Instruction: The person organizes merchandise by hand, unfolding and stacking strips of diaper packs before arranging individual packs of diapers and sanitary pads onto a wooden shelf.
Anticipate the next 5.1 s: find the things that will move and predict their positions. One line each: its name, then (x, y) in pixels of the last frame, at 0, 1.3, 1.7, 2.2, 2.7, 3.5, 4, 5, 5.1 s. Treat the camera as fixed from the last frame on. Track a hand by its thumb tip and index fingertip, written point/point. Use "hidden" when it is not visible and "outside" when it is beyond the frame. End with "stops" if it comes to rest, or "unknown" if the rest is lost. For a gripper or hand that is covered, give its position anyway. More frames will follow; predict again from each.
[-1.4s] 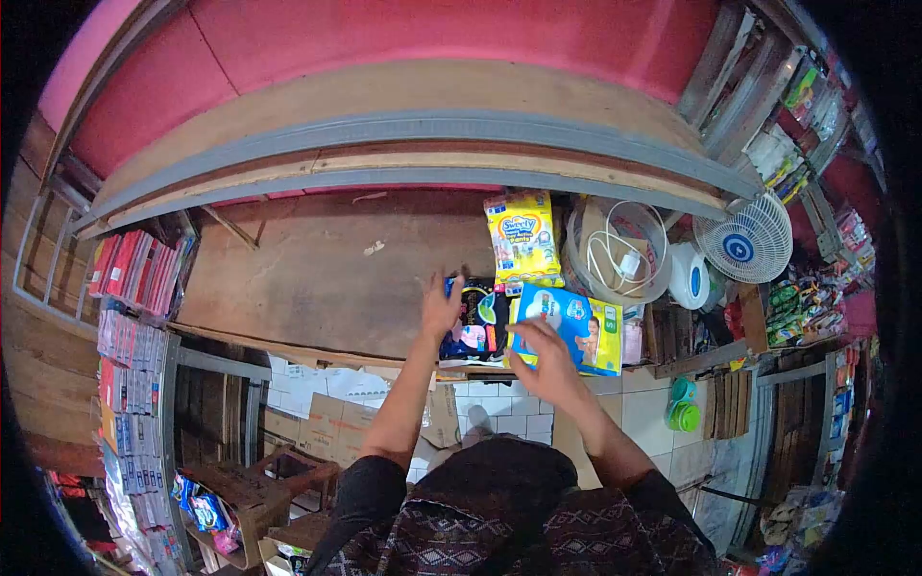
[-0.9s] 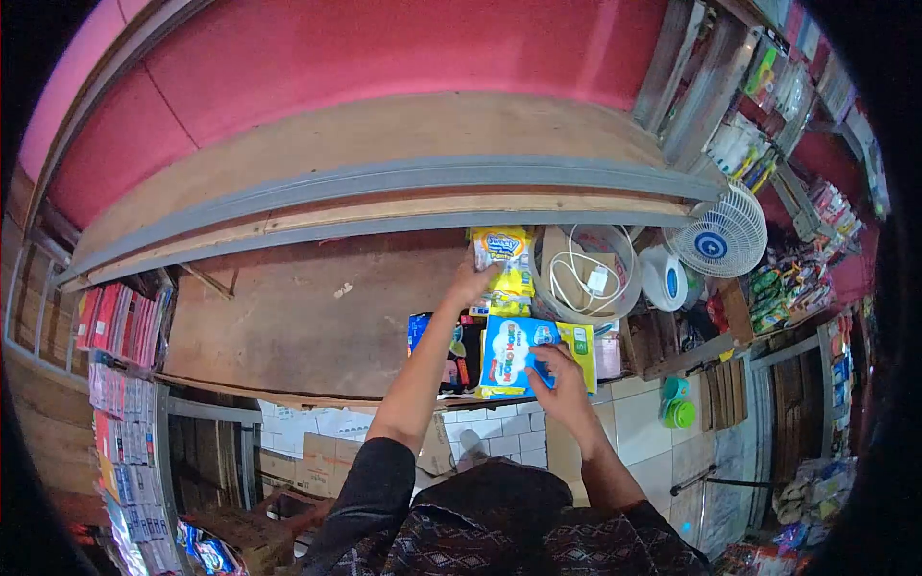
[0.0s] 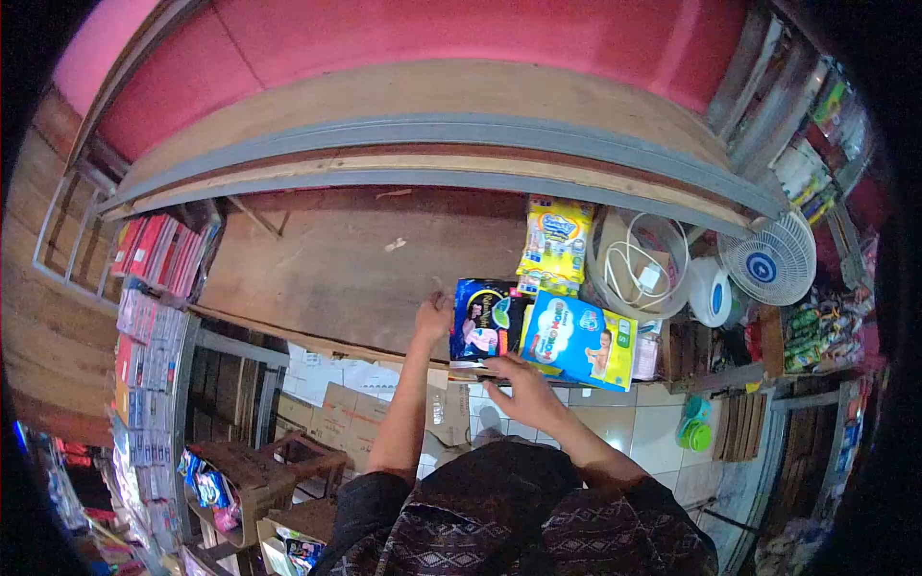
purple Softex pad pack: hidden outside (339, 573) outside (303, 548) (373, 315) (469, 234) (495, 243) (494, 245)
left hand: (452, 294)/(438, 292) (335, 573)/outside outside outside (286, 547)/(269, 535) (375, 335)/(361, 324) (465, 242)/(461, 239) (474, 258)/(467, 258) (460, 257)/(456, 252)
right hand: (490, 387)/(489, 367) (396, 503)/(380, 486) (395, 521)/(379, 505) (384, 531)/(370, 514) (323, 538)/(307, 508) (427, 382)/(445, 331) (460, 364)/(473, 333) (463, 370)/(471, 337) (463, 376)/(468, 342)

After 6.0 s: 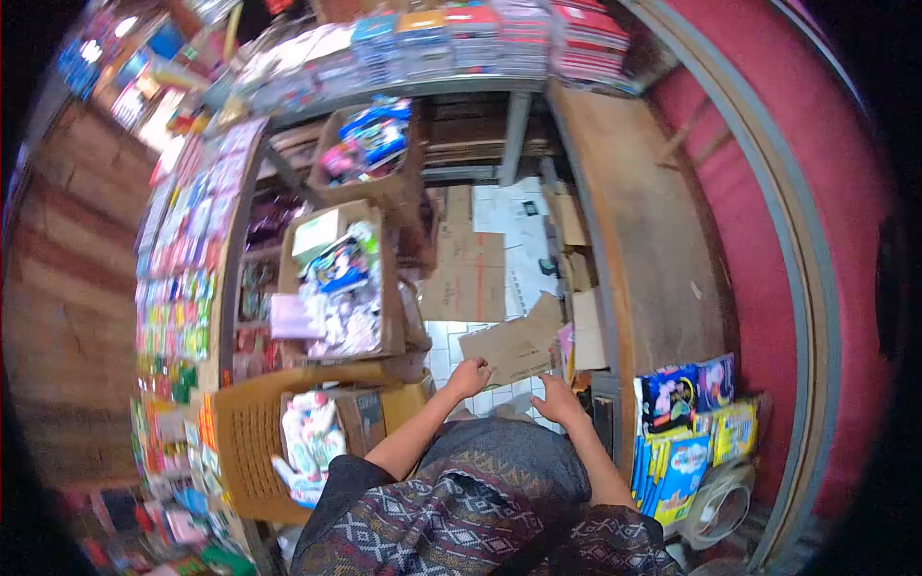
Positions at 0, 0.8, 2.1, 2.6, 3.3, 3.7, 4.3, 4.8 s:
blue Relax Night pad pack: (382, 143) (382, 143) (378, 136) (380, 135) (443, 124) (495, 140) (524, 132) (591, 168)
blue Relax Night pad pack: (392, 111) (392, 111) (392, 111) (392, 111) (392, 111) (393, 111) (466, 101) (539, 127)
left hand: (489, 371)/(484, 364) (358, 307)/(357, 302) (382, 144)/(364, 154) (382, 147)/(363, 150) (394, 105)/(385, 118) (387, 111)/(386, 121) (444, 94)/(473, 103) (522, 105)/(553, 132)
right hand: (533, 399)/(544, 376) (463, 380)/(465, 355) (494, 223)/(503, 211) (463, 195)/(471, 183) (456, 121)/(461, 122) (508, 142)/(505, 145) (525, 141)/(534, 149) (589, 180)/(610, 198)

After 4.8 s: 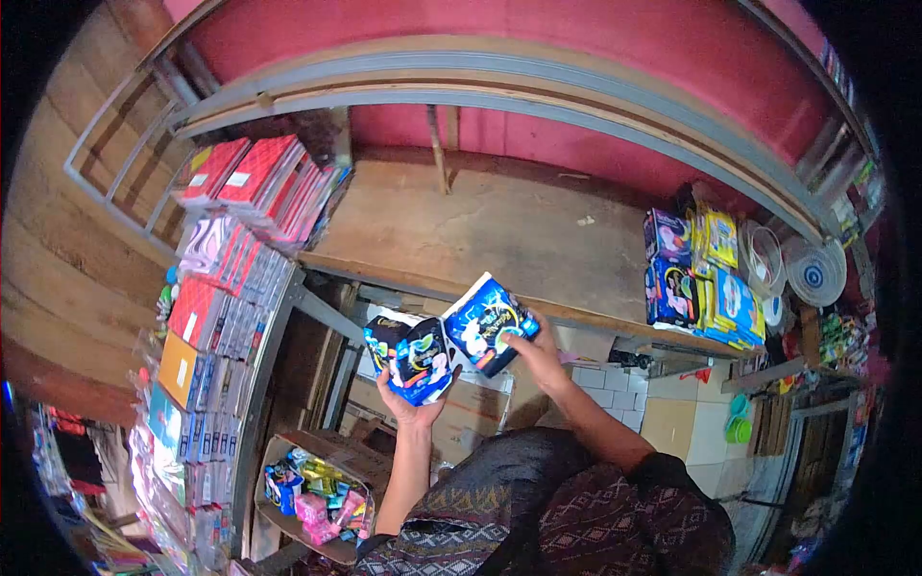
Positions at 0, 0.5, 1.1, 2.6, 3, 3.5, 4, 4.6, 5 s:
blue Relax Night pad pack: (490, 324) (627, 310) (696, 256) (681, 226) stops
blue Relax Night pad pack: (412, 357) (562, 323) (672, 261) (645, 290) (684, 279) (689, 271) (684, 267) stops
left hand: (381, 369)/(419, 338) (542, 324)/(547, 301) (664, 253)/(667, 254) (643, 291)/(638, 287) (668, 280)/(662, 278) (680, 278)/(675, 285) (677, 282)/(661, 278) (683, 274)/(668, 271) (673, 288)/(660, 277)
right hand: (505, 334)/(520, 311) (615, 301)/(611, 291) (689, 271)/(689, 266) (694, 263)/(684, 266) (705, 285)/(707, 273) (698, 293)/(719, 285) (691, 302)/(714, 281) (682, 325)/(709, 302) (681, 319)/(701, 294)

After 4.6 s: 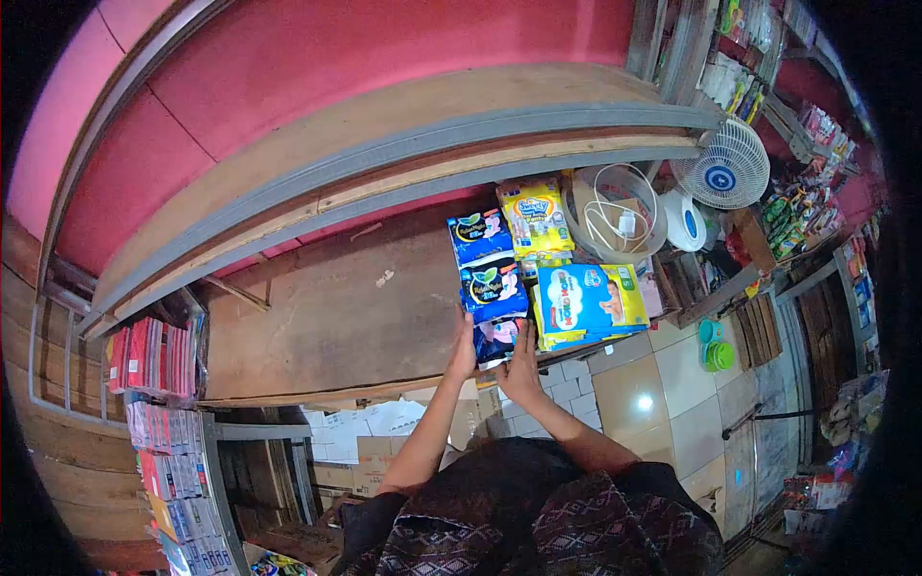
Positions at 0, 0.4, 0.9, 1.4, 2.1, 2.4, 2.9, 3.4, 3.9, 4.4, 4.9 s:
blue Relax Night pad pack: hidden hidden hidden hidden outside outside outside outside outside outside (341, 541)
left hand: (469, 312)/(469, 303) (485, 319)/(471, 309) (486, 315)/(468, 300) (470, 361)/(458, 347) (420, 503)/(416, 500) (438, 538)/(436, 537) outside outside outside outside (344, 566)/(303, 569)
right hand: (503, 362)/(530, 321) (498, 357)/(517, 316) (498, 352)/(516, 310) (486, 387)/(492, 348) (427, 470)/(404, 451) (443, 505)/(419, 499) (469, 501)/(449, 501) (494, 521)/(473, 521) (498, 520)/(474, 516) (415, 513)/(397, 504) (323, 538)/(340, 537)

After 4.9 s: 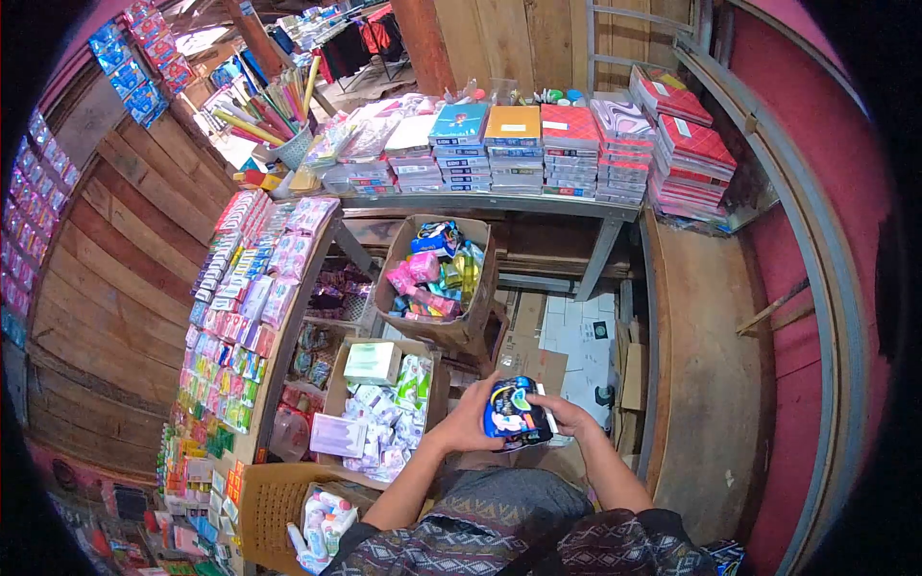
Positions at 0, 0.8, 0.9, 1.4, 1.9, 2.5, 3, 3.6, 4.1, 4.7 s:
blue Relax Night pad pack: (519, 412) (562, 345) (564, 349) (607, 367) (635, 532) outside outside outside outside outside
blue Relax Night pad pack: (435, 239) (438, 233) (439, 236) (507, 249) (625, 454) (637, 570) (643, 569) outside (623, 562) (620, 564)
left hand: (504, 441)/(498, 374) (451, 240)/(413, 228) (450, 240)/(413, 228) (492, 238)/(503, 241) (637, 456)/(657, 477) (648, 562)/outside (656, 560)/outside outside (617, 574)/(638, 558) outside/(634, 559)
right hand: (529, 397)/(518, 404) (577, 349)/(572, 343) (578, 354)/(575, 351) (617, 380)/(621, 371) (638, 551)/(648, 535) outside outside unknown

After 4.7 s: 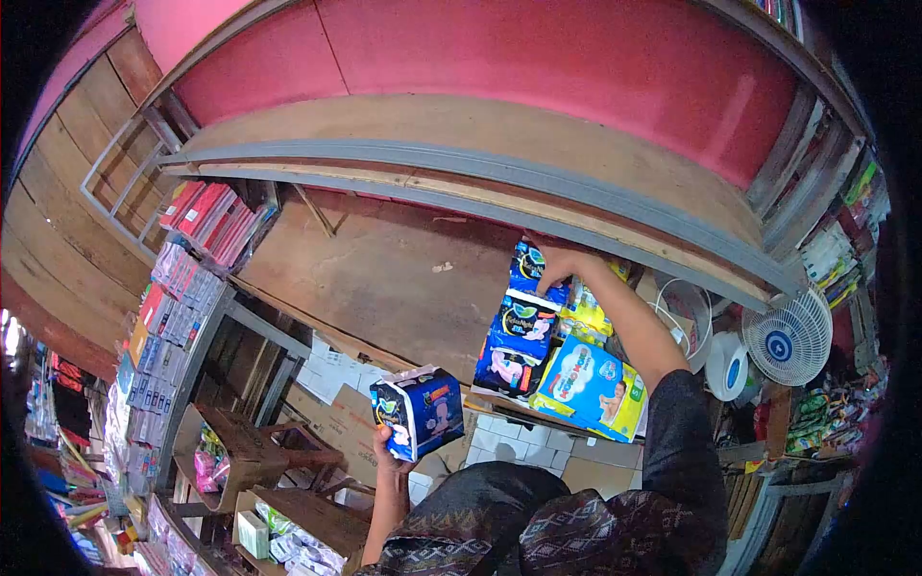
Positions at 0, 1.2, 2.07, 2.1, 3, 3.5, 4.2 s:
blue Relax Night pad pack: (418, 412) (475, 361) (485, 379) (488, 381) (509, 376) stops
left hand: (384, 430)/(407, 399) (480, 376)/(453, 354) (471, 389)/(465, 370) (473, 388)/(466, 369) (497, 369)/(488, 367) (498, 368)/(489, 366) (486, 408)/(471, 367)
right hand: (541, 296)/(525, 234) (516, 315)/(528, 297) (513, 380)/(528, 344) (514, 379)/(529, 344) (491, 432)/(502, 414) (492, 430)/(507, 405) (493, 437)/(506, 414)

